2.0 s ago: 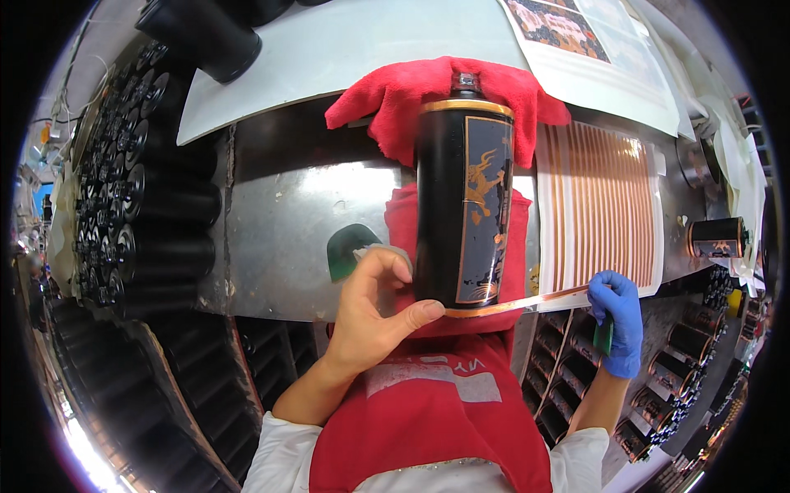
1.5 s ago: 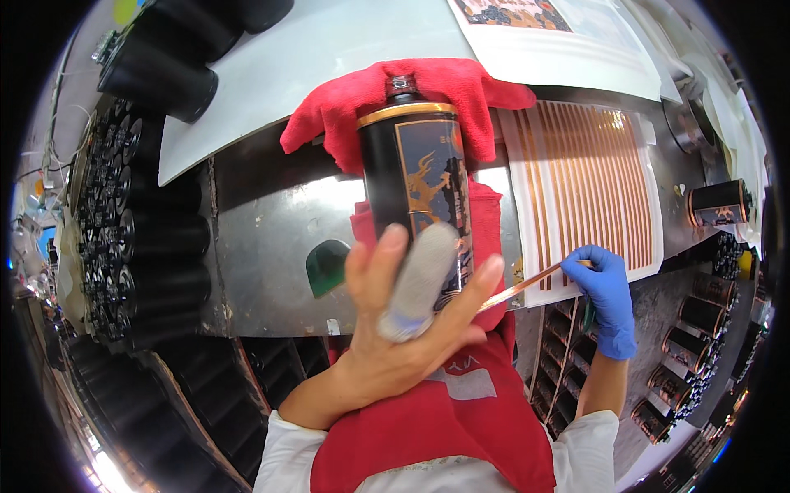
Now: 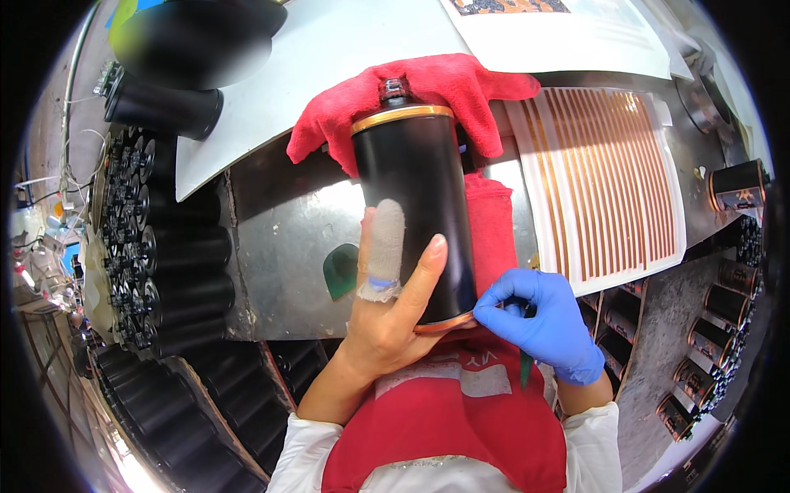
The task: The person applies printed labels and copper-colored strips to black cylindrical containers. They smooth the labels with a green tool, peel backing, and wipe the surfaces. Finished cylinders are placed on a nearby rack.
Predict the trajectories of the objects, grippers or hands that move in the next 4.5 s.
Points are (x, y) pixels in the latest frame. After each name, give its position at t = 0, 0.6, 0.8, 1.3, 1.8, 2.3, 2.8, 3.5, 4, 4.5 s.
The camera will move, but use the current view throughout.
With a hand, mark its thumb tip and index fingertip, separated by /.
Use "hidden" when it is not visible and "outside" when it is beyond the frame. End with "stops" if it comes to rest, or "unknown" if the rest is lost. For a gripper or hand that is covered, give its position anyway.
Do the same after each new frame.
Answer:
copper strip: (444, 324) (440, 325) (435, 325) (426, 322) (426, 322) (430, 324) (425, 324) (418, 323) (432, 321) (426, 317)
green squeegee: (526, 360) (522, 360) (523, 357) (522, 352) (481, 336) (487, 338) (467, 344) (485, 331) (490, 329) (506, 309)
left hand: (467, 317)/(434, 237) (463, 328)/(422, 241) (448, 338)/(406, 239) (455, 321)/(404, 226) (463, 330)/(421, 228) (445, 302)/(416, 229) (448, 314)/(399, 241) (429, 305)/(368, 234) (429, 304)/(388, 252) (419, 289)/(377, 235)
right hand: (481, 311)/(483, 309) (479, 306)/(484, 305) (478, 303)/(483, 303) (481, 286)/(483, 286) (503, 328)/(513, 285) (481, 336)/(496, 296) (474, 341)/(486, 304) (484, 323)/(495, 287) (486, 321)/(497, 285) (508, 304)/(517, 273)

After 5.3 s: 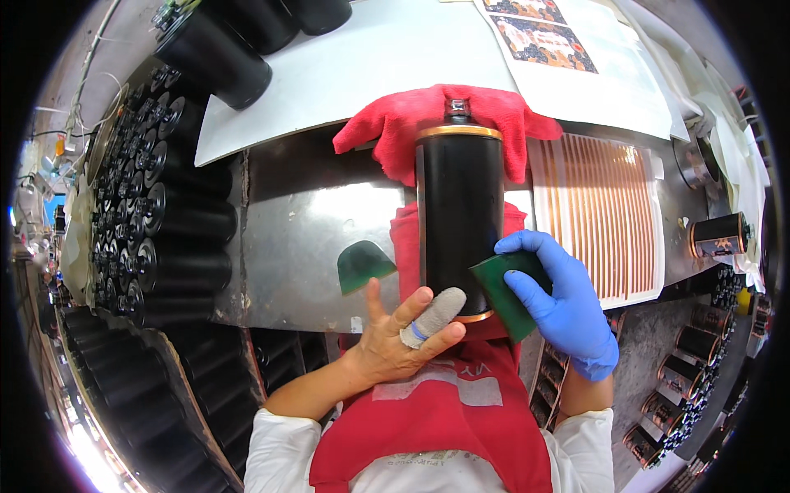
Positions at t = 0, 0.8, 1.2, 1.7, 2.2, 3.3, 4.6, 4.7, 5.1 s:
black bottle with label and copper bands: (459, 216) (460, 215) (462, 219) (463, 216) (453, 218) (484, 248) hidden hidden hidden
green squeegee: (510, 288) (585, 183) (523, 180) (534, 184) (493, 135) (581, 174) (668, 250) (637, 177) (599, 216)
black bottle without bands: (215, 59) (215, 59) (215, 59) (215, 59) (215, 59) (215, 59) (203, 77) (215, 70) (386, 235)
printed decorative label: (543, 44) (543, 44) (543, 44) (543, 44) (543, 44) (543, 44) (543, 44) (543, 44) (558, 69)
left hand: (448, 338)/(466, 328) (463, 324)/(506, 323) (439, 343)/(471, 341) (457, 335)/(488, 325) (454, 329)/(487, 319) (422, 293)/(395, 268) (161, 30)/(143, 55) (160, 27)/(142, 53) (304, 169)/(256, 170)
right hand: (512, 277)/(506, 248) (570, 120)/(558, 139) (474, 121)/(467, 114) (474, 129)/(472, 121) (466, 114)/(463, 99) (525, 144)/(513, 140) (672, 192)/(668, 179) (636, 122)/(627, 103) (609, 159)/(601, 126)

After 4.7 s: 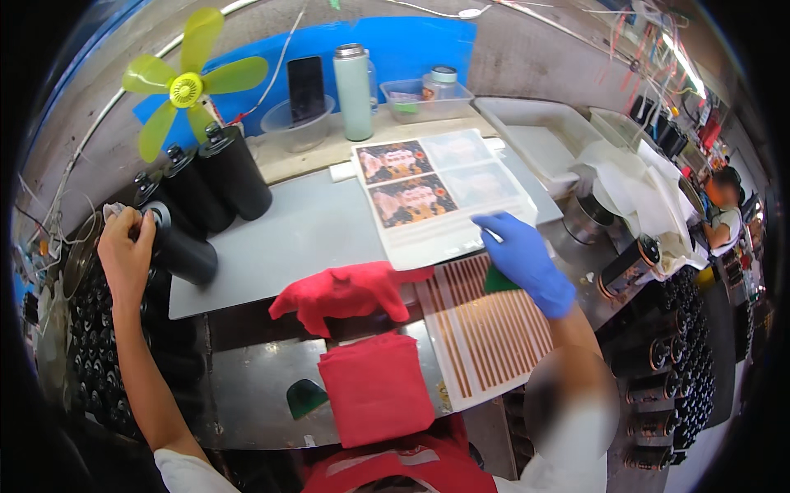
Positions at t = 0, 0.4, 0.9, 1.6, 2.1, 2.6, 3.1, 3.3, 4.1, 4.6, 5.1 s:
green squeegee: (499, 280) (478, 320) (461, 314) (488, 298) (492, 278) (487, 278) (468, 279) (446, 273) (433, 339) (423, 380) (417, 369)
black bottle without bands: (180, 250) (298, 373) (366, 357) (369, 357) (366, 356) (366, 356) (363, 355) (363, 355) (345, 326) stops
printed decorative label: (411, 201) (419, 220) (421, 221) (438, 221) (443, 218) (444, 219) (425, 223) (406, 220) (390, 451) (361, 381) (362, 370)
left hand: (144, 215)/(132, 231) (251, 346)/(231, 346) (347, 289)/(342, 285) (371, 371)/(340, 326) (371, 370)/(339, 325) (372, 370)/(340, 324) (372, 369)/(338, 325) (373, 371)/(337, 326) (375, 434)/(373, 428) (328, 360)/(331, 355) (322, 356)/(317, 352)
right hand: (487, 238)/(479, 225) (476, 274)/(464, 251) (469, 270)/(458, 245) (482, 247)/(481, 256) (481, 238)/(484, 248) (476, 233)/(484, 249) (461, 230)/(476, 230) (440, 218)/(449, 212) (444, 440)/(444, 427) (381, 333)/(383, 333) (384, 329)/(385, 327)

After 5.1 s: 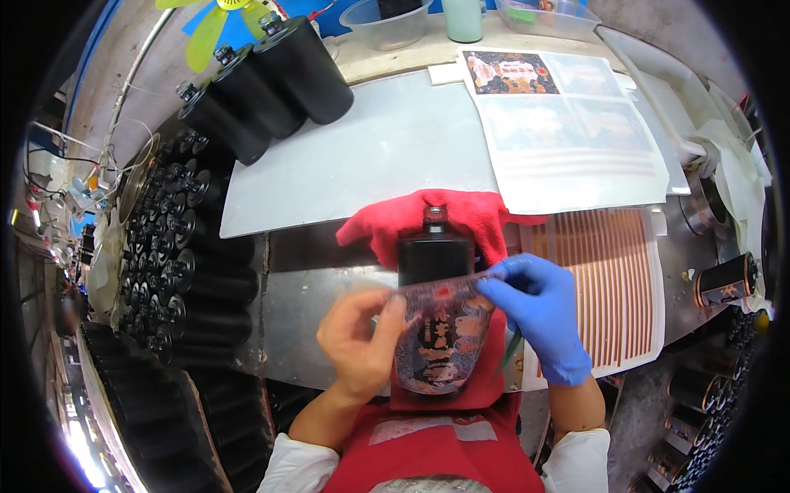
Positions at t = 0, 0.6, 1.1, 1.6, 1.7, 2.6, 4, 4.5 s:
green squeegee: (510, 350) (512, 359) (505, 335) (510, 370) (507, 401) (498, 424) (493, 331) (508, 339)
printed decorative label: (442, 335) (440, 343) (439, 323) stops
left hand: (395, 308)/(390, 302) (395, 300)/(395, 295) (395, 275)/(396, 272) (398, 323)/(395, 318) (409, 356)/(400, 349) (402, 374)/(400, 375) (430, 254)/(396, 198) (402, 270)/(372, 226)
right hand: (484, 289)/(484, 284) (484, 291)/(484, 288) (480, 265)/(480, 266) (482, 309)/(482, 304) (476, 347)/(481, 339) (471, 374)/(480, 376) (477, 258)/(478, 261) (491, 258)/(490, 250)

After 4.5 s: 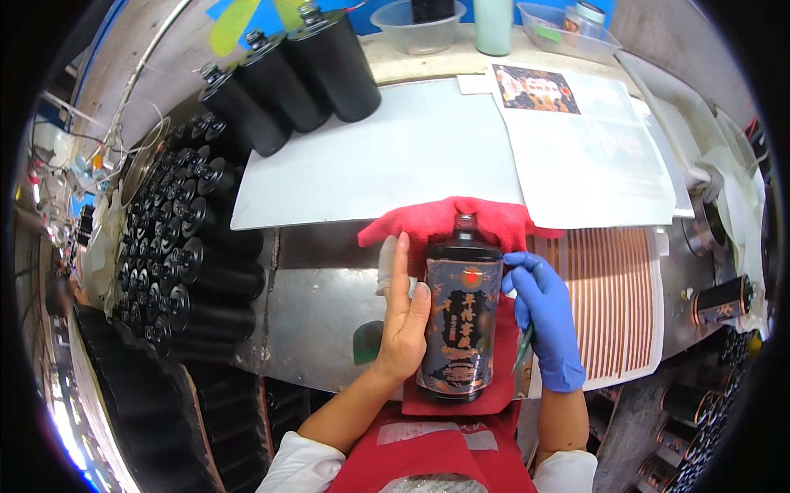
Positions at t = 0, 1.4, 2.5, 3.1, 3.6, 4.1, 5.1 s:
green squeegee: (523, 346) (530, 354) (522, 360) (525, 354) (527, 378) (528, 402) (515, 341)
left hand: (428, 274)/(398, 228) (431, 276)/(411, 246) (442, 271)/(434, 266) (443, 257)/(429, 251) (434, 245)/(424, 245) (426, 361)/(429, 302) (436, 300)/(419, 241)
right hand: (512, 267)/(509, 259) (516, 280)/(512, 273) (503, 306)/(505, 284) (518, 282)/(508, 275) (511, 241)/(494, 285) (486, 371)/(485, 317) (498, 254)/(470, 293)

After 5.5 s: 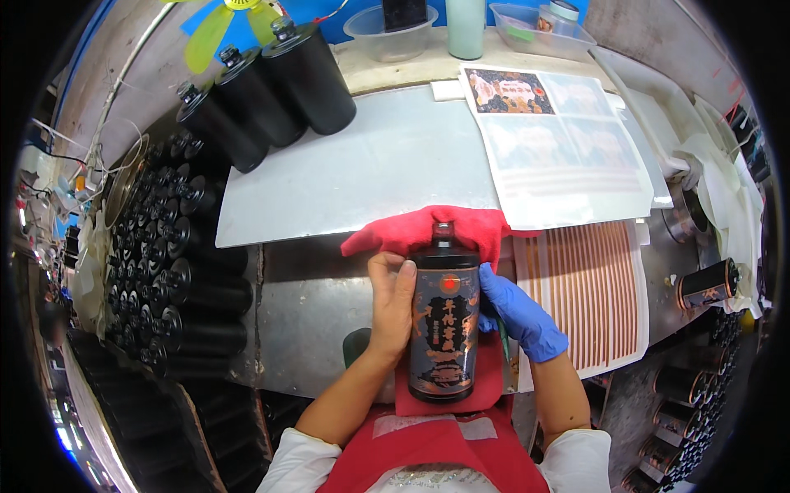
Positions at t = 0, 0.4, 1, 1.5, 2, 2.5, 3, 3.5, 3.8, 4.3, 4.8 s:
green squeegee: (502, 335) (508, 338) (507, 397) (509, 371) (526, 351) (541, 332) (516, 322) (481, 309) (500, 311) (493, 342) (475, 345)
rounded green squeegee: (357, 345) (357, 345) (357, 345) (357, 345) (357, 345) (357, 345) (370, 348) (403, 307) (405, 306) (398, 341) (404, 359)
left hand: (406, 264)/(400, 256) (401, 251)/(399, 258) (426, 342)/(418, 280) (416, 303)/(416, 263) (413, 260)/(413, 258) (414, 257)/(413, 269) (375, 353)/(360, 328) (420, 282)/(400, 265) (402, 278)/(393, 270) (398, 323)/(387, 312) (409, 343)/(393, 328)
right hand: (480, 259)/(460, 299) (474, 274)/(460, 303) (463, 374)/(463, 318) (474, 319)/(472, 290) (489, 255)/(462, 294) (548, 322)/(538, 293) (474, 246)/(461, 227) (477, 300)/(495, 262) (505, 293)/(506, 276) (498, 331)/(505, 308) (476, 338)/(497, 309)

